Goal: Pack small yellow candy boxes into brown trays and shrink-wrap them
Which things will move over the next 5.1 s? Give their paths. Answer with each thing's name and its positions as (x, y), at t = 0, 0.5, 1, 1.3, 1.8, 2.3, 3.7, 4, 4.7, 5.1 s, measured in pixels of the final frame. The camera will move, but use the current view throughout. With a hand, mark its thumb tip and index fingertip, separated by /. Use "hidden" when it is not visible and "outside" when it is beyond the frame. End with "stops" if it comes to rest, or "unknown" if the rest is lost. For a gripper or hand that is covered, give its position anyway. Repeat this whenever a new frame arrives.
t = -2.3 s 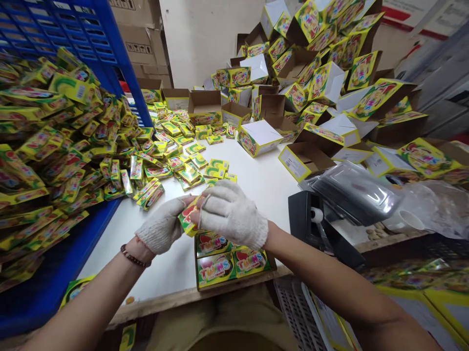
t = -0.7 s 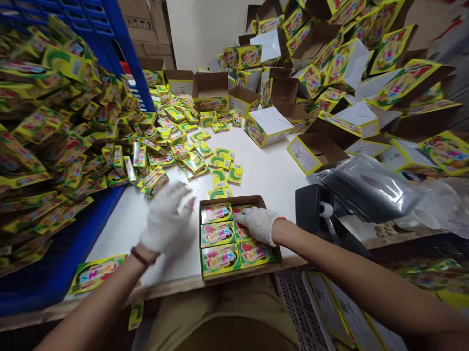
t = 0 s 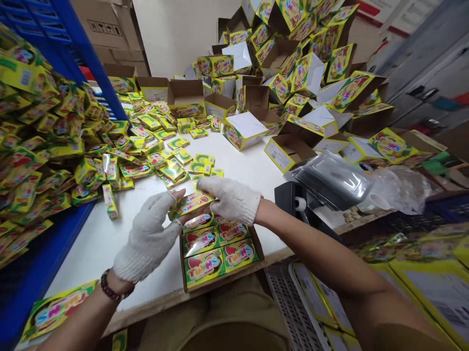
bunch of yellow candy boxes: (192, 205) (194, 206) (203, 215) (213, 225) (231, 219) (226, 223) (219, 233) (218, 211) (227, 215) (223, 216)
left hand: (182, 211)/(182, 191) (185, 211)/(180, 199) (193, 226)/(195, 213) (202, 236)/(206, 230) (232, 242)/(228, 236) (231, 246)/(228, 240) (207, 245)/(207, 233) (219, 215)/(216, 208) (234, 255)/(228, 250) (232, 254)/(227, 257)
right hand: (206, 203)/(194, 188) (199, 214)/(204, 184) (211, 195)/(205, 202) (213, 206)/(210, 208) (238, 211)/(232, 205) (227, 209)/(227, 209) (221, 220)/(218, 221) (225, 205)/(218, 193) (235, 214)/(226, 209) (229, 218)/(225, 216)

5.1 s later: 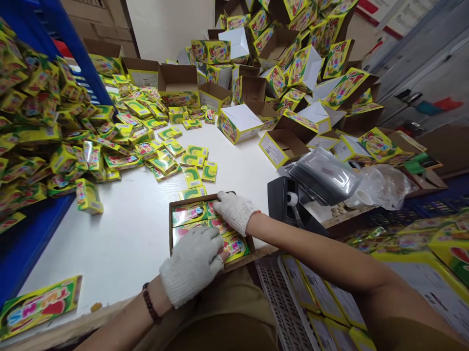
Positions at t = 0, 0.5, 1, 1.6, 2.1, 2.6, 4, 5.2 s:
yellow Twins candy box: (40, 305) (40, 305) (40, 305) (40, 305) (40, 305) (40, 305) (87, 258) hidden
yellow candy box: (89, 196) (89, 196) (89, 196) (89, 196) (89, 196) (89, 196) (89, 196) (79, 197)
yellow candy box: (210, 171) (207, 169) (211, 179) (198, 182) (195, 182) (200, 242) (185, 214) (194, 263)
yellow candy box: (193, 193) (197, 192) (185, 187) (192, 176) (193, 165) (164, 177) hidden hidden
left hand: (223, 249)/(218, 251) (191, 196)/(194, 189) (182, 195)/(182, 186) (187, 165)/(187, 181) (194, 166)/(189, 164) (161, 174)/(167, 171) (100, 248)/(93, 234) (96, 200)/(77, 198)
right hand: (221, 212)/(217, 210) (212, 172)/(208, 170) (212, 186)/(212, 174) (208, 190)/(199, 184) (196, 188)/(192, 179) (197, 240)/(206, 242) (196, 202)/(192, 187) (188, 225)/(187, 230)

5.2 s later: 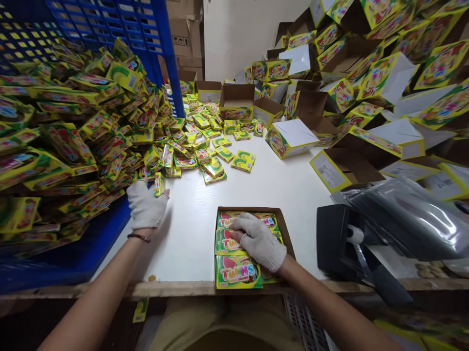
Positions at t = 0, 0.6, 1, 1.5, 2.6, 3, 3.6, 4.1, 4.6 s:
yellow candy box: (158, 184) (237, 197) (229, 215) (233, 217) (233, 217) hidden hidden hidden hidden
yellow candy box: (213, 167) (213, 167) (213, 167) (213, 167) (211, 170) (228, 213) stops
yellow candy box: (215, 176) (215, 176) (215, 176) (215, 176) (215, 176) (215, 176) (215, 176) (221, 175) (237, 191)
left hand: (169, 189)/(158, 185) (232, 202)/(230, 198) (224, 211)/(229, 208) (219, 199)/(218, 203) (209, 173)/(208, 167) (224, 211)/(223, 205) (212, 215)/(215, 204) (216, 180)/(218, 171) (217, 154)/(203, 151)
right hand: (235, 230)/(233, 234) (240, 199)/(231, 186) (232, 212)/(230, 213) (244, 219)/(239, 223) (259, 197)/(254, 190) (236, 215)/(229, 209) (234, 232)/(244, 209) (252, 215)/(264, 189) (241, 192)/(234, 184)

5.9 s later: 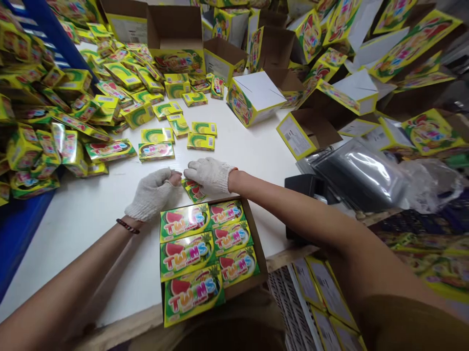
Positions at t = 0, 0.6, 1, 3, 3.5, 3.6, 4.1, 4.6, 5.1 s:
yellow candy box: (194, 189) (245, 268) (244, 265) (244, 271) stops
yellow candy box: (156, 151) (156, 151) (156, 151) (173, 155) (183, 158) (199, 162) (233, 238) (230, 241) (235, 239)
left hand: (180, 175)/(179, 178) (217, 299)/(216, 285) (206, 298)/(208, 284) (149, 148)/(154, 151) (160, 155)/(159, 147) (164, 179)/(164, 163) (203, 273)/(208, 236) (174, 233)/(180, 207) (167, 141)/(160, 131)
right hand: (196, 188)/(188, 178) (242, 270)/(236, 248) (243, 265)/(236, 256) (179, 163)/(176, 149) (188, 161)/(186, 152) (203, 165)/(200, 157) (236, 236)/(224, 229) (228, 242)/(226, 230) (199, 140)/(198, 124)

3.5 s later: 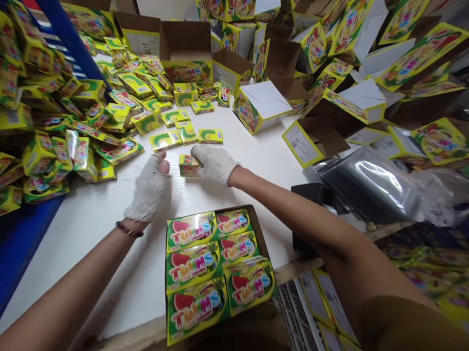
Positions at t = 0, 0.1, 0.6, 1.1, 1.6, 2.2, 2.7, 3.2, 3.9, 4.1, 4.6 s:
yellow candy box: (191, 166) (207, 170) (240, 251) (237, 253) (242, 251) stops
yellow candy box: (210, 136) (210, 136) (210, 136) (210, 136) (204, 134) (240, 200) (232, 228) (229, 223) (229, 227) (229, 226) (237, 231)
yellow candy box: (165, 140) (165, 140) (165, 140) (165, 140) (171, 138) (146, 174) (146, 174) (146, 174) (146, 174) (153, 169) (218, 190)
left hand: (169, 164)/(168, 155) (173, 188)/(173, 172) (209, 287)/(215, 248) (182, 244)/(188, 216) (175, 148)/(168, 138) (185, 211)/(186, 210) (239, 292)/(239, 267) (240, 292)/(240, 269) (215, 257)/(219, 248) (162, 182)/(159, 179) (212, 201)/(209, 197)
right hand: (196, 169)/(194, 159) (211, 174)/(208, 166) (244, 249)/(231, 240) (235, 254)/(232, 241) (206, 147)/(205, 132) (245, 195)/(238, 190) (231, 215)/(228, 215) (225, 209)/(222, 209) (237, 218)/(235, 216) (238, 222)/(234, 220) (238, 205)/(217, 185)

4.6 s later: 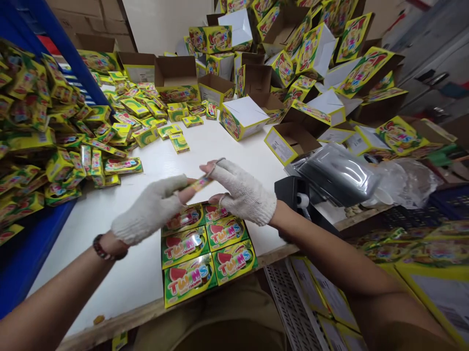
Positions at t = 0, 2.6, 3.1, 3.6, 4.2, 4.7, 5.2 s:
yellow candy box: (202, 180) (218, 209) (218, 209) (218, 209) hidden hidden hidden
clear plastic cover: hidden (250, 213) (205, 246) (207, 245) (204, 246) (201, 245) (201, 244)
strip of clear tape: hidden hidden hidden hidden hidden (311, 222) (315, 235)
right hand: (218, 190)/(200, 177) (306, 225)/(332, 241) (217, 195)/(221, 197) (229, 200)/(230, 203) (253, 265)/(240, 247) (319, 226)/(315, 236) (317, 249)/(316, 257)

